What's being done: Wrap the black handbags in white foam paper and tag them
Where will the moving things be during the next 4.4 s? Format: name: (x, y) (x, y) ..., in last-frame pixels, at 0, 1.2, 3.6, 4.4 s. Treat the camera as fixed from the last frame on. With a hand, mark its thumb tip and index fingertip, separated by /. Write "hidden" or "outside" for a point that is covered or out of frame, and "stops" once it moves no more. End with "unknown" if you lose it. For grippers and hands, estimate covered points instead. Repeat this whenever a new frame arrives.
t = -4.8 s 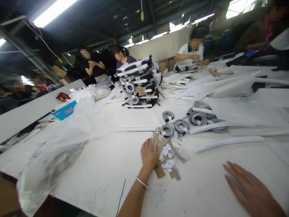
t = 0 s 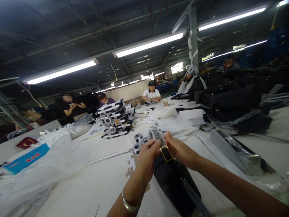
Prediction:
black handbag: (174, 184) (186, 190) (183, 191) (178, 175)
left hand: (162, 139)/(165, 141) (169, 142)/(170, 150) (155, 204)/(150, 186) (170, 197)/(181, 188)
right hand: (164, 134)/(153, 139) (170, 154)/(161, 142) (204, 191)/(202, 166) (198, 187)/(180, 180)

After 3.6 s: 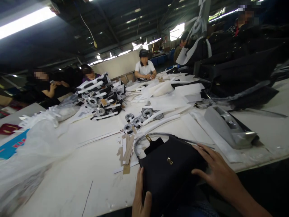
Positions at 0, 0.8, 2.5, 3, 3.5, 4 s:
black handbag: (172, 170) (168, 154) (171, 156) (166, 158) (167, 155) (167, 154)
large white foam sheet: (174, 102) (174, 102) (161, 122) (160, 127) (163, 156) (165, 155)
left hand: (143, 183)/(139, 166) (158, 173)/(169, 166) (164, 175)/(173, 168) (165, 181)/(171, 168) (165, 183)/(170, 171) (169, 193)/(172, 182)
right hand: (192, 169)/(194, 146) (186, 163)/(170, 159) (174, 126)/(164, 121) (182, 137)/(165, 123) (183, 164)/(165, 157) (183, 169)/(165, 161)

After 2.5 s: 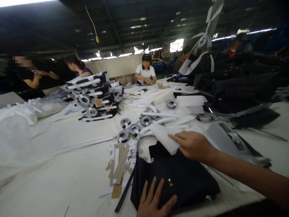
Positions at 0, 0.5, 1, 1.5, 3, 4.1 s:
black handbag: (174, 179) (169, 183) (170, 179) (169, 176) (168, 178) (164, 165)
large white foam sheet: (165, 136) (175, 148) (166, 177) (167, 177) (166, 178) (165, 168)
left hand: (165, 205)/(178, 199) (167, 215)/(176, 199) outside/(175, 203) outside (170, 207)/(171, 184) (153, 175)/(156, 168)
right hand: (180, 143)/(168, 135) (205, 169)/(185, 148) (189, 193)/(167, 181) (189, 199)/(168, 187) (186, 190)/(172, 188) (181, 177)/(172, 166)

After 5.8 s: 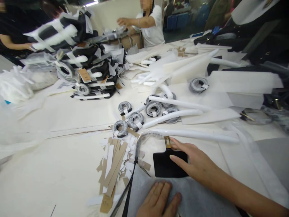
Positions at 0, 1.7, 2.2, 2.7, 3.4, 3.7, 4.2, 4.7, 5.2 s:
black handbag: (174, 192) (179, 209) outside outside (175, 216) outside outside outside outside
large white foam sheet: (181, 197) (170, 208) outside outside (171, 215) outside outside (173, 216) outside
folded white foam pad: (228, 159) (228, 159) (228, 159) (276, 145) outside outside outside (185, 210) (187, 208)
white foam tube: (194, 134) (194, 134) (194, 134) (194, 134) (194, 134) (194, 134) (194, 134) (193, 133) outside
left hand: (175, 209)/(179, 195) outside unknown
right hand: (174, 155)/(170, 139) (175, 214)/(176, 213) (234, 167)/(240, 161) outside/(287, 162) outside outside outside (202, 142)/(202, 135) unknown

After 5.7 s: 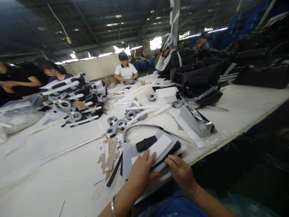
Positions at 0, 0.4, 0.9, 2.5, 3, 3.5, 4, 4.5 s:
black handbag: (149, 154) (149, 153) (150, 152) (147, 148) (142, 148) (141, 148) (148, 152) (148, 153)
large white foam sheet: (144, 154) (143, 155) (145, 153) (132, 154) (127, 154) (127, 154) (144, 152) (144, 153)
folded white foam pad: (153, 151) (152, 154) (152, 153) (141, 151) (136, 148) (136, 149) (149, 154) (151, 156)
white foam tube: (166, 161) (164, 163) (162, 162) (161, 149) (156, 146) (157, 147) (168, 162) (168, 162)
thin white foam strip: (184, 127) (184, 127) (184, 127) (188, 126) (182, 144) (169, 178) (165, 176) (165, 142)
left hand: (155, 176)/(155, 154) (147, 166)/(155, 155) (158, 164)/(161, 152) (144, 159)/(149, 147) (140, 157)/(144, 143) (141, 157)/(146, 144) (156, 162)/(161, 153) (159, 165)/(163, 156)
right hand: (172, 163)/(165, 161) (172, 157)/(163, 152) (173, 156)/(165, 152) (194, 133)/(189, 132) (181, 143)/(180, 144) (159, 150)/(156, 144) (192, 129)/(191, 126) (151, 131)/(154, 128)

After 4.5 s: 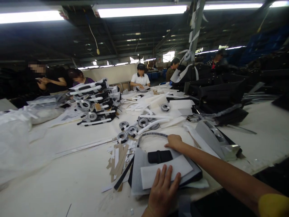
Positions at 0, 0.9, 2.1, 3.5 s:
thin white foam strip: (181, 158) (167, 130) (184, 187) (174, 148)
right hand: (164, 143)/(167, 140) (166, 139)/(169, 124) (200, 203)/(185, 189) (167, 135)/(167, 136)

